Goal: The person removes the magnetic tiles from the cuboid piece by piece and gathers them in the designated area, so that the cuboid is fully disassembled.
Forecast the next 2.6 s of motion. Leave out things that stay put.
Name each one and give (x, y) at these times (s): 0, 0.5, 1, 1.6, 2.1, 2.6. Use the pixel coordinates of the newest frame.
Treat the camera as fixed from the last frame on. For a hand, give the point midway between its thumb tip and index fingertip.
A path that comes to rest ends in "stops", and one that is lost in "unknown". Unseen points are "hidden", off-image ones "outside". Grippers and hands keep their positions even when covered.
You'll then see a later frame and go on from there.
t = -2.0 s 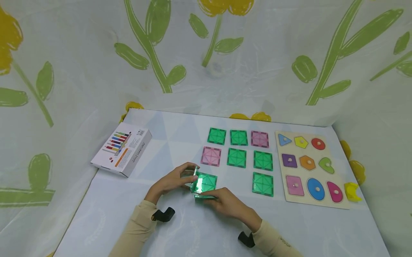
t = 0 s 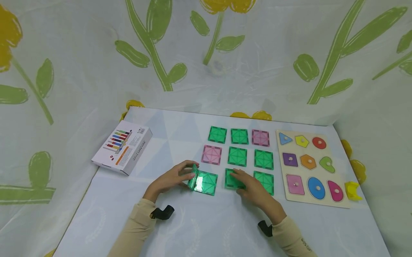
green square magnetic tile: (192, 178) (187, 178) (186, 179) (187, 180) stops
left hand: (195, 171) (190, 170) (187, 182) (187, 181) (187, 181) (185, 185)
right hand: (233, 183) (224, 185) (208, 188) stops

